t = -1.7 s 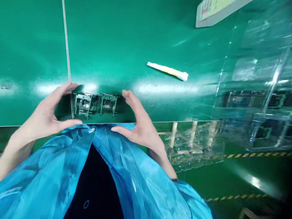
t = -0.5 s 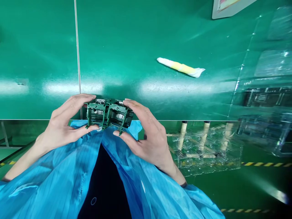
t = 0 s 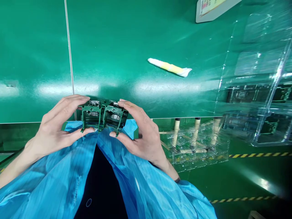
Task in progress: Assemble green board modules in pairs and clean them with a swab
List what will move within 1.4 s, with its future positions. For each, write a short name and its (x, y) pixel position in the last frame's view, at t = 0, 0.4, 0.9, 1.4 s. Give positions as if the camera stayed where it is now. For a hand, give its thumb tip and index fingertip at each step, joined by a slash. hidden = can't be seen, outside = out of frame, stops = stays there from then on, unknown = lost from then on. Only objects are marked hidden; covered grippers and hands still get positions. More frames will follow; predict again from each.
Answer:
green board module: (92, 116) (92, 114) (73, 81) (73, 81)
green board module: (115, 117) (115, 116) (145, 85) (151, 86)
left hand: (93, 130)/(91, 99) (94, 126)/(91, 99) (71, 98)/(67, 88) (57, 91)/(31, 78)
right hand: (111, 132)/(117, 103) (111, 131)/(117, 101) (139, 116)/(137, 114) (149, 112)/(152, 127)

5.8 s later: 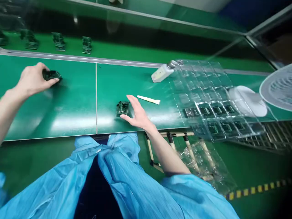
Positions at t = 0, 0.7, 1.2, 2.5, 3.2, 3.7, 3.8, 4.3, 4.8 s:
green board module: (52, 76) (103, 116) (104, 115) (122, 112) (103, 115) (104, 117) (104, 117) (107, 116) (114, 119)
green board module: (122, 109) (116, 113) (116, 114) (124, 118) (115, 114) (117, 117) (117, 117) (121, 119) (125, 121)
left hand: (64, 76)/(49, 72) (106, 123)/(99, 104) (104, 114)/(101, 103) (126, 113)/(131, 108) (106, 123)/(102, 106) (110, 125)/(105, 109) (110, 126)/(105, 109) (109, 126)/(106, 105) (112, 132)/(116, 108)
right hand: (119, 114)/(123, 94) (111, 118)/(115, 102) (111, 120)/(115, 104) (119, 126)/(124, 108) (111, 120)/(115, 104) (119, 124)/(115, 109) (120, 124)/(117, 108) (120, 127)/(122, 110) (123, 131)/(127, 112)

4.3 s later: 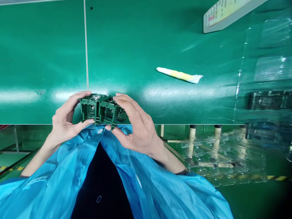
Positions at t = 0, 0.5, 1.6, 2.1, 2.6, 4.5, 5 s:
green board module: (90, 109) (96, 117) (90, 117) (94, 112) (91, 71) (105, 105) hidden
green board module: (112, 113) (118, 116) (112, 118) (114, 113) (142, 74) (120, 108) hidden
left hand: (95, 121)/(86, 93) (96, 132)/(92, 101) (95, 129)/(85, 99) (95, 123)/(91, 97) (85, 86)/(84, 77) unknown
right hand: (109, 124)/(110, 102) (113, 131)/(121, 104) (106, 134)/(113, 105) (108, 126)/(112, 98) (142, 96)/(134, 86) (118, 110)/(124, 92) unknown

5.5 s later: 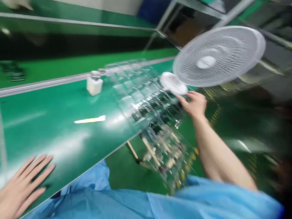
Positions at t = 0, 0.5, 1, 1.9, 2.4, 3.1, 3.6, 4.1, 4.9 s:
green board module: outside outside outside (8, 174) outside outside outside outside outside
green board module: (14, 71) (14, 71) outside (36, 159) (30, 169) (35, 167) (23, 180) (1, 197) (20, 181)
right hand: (177, 93)/(178, 93) (50, 75)/(47, 69) outside (29, 177)/(24, 150) (30, 180)/(28, 153) (30, 182)/(37, 153) (25, 188)/(15, 166) (1, 213)/outside (13, 202)/(18, 164)

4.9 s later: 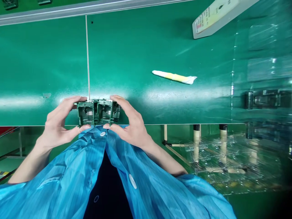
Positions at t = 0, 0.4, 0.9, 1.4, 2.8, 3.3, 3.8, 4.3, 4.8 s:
green board module: (86, 113) (88, 113) (90, 115) (91, 115) (94, 115) (97, 110) (83, 79) (90, 85) (94, 89)
green board module: (107, 111) (112, 110) (113, 111) (116, 111) (112, 115) (115, 111) (134, 75) (132, 83) (141, 72)
left hand: (91, 128)/(82, 96) (93, 133)/(87, 95) (96, 135)/(90, 97) (95, 136)/(90, 100) (94, 128)/(89, 101) (94, 122)/(86, 94) (72, 90)/(64, 81) (77, 96)/(77, 91) (91, 101)/(77, 81)
right hand: (103, 124)/(108, 97) (106, 122)/(114, 94) (103, 122)/(114, 96) (108, 126)/(116, 97) (105, 130)/(113, 103) (108, 125)/(112, 93) (130, 101)/(131, 56) (138, 97)/(128, 102) (136, 87)/(156, 58)

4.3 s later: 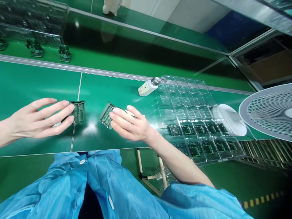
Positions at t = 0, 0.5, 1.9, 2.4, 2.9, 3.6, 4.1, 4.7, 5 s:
green board module: (77, 113) (79, 116) (76, 130) (199, 101) (169, 102) (169, 102) (169, 102) hidden hidden
green board module: (109, 116) (113, 111) (86, 135) (203, 110) (186, 111) (184, 117) (183, 116) hidden hidden
green board module: (65, 54) (65, 54) (65, 54) (65, 54) (65, 54) (65, 54) (65, 54) (65, 54) (26, 36)
left hand: (68, 121)/(71, 117) (79, 125)/(72, 110) unknown
right hand: (112, 124)/(106, 127) (111, 119)/(120, 106) (83, 136)/(84, 125) (197, 101)/(208, 100) (182, 105)/(188, 106) (183, 112)/(189, 112) (185, 112)/(188, 111) (85, 65)/(83, 50) (62, 60)/(62, 45)

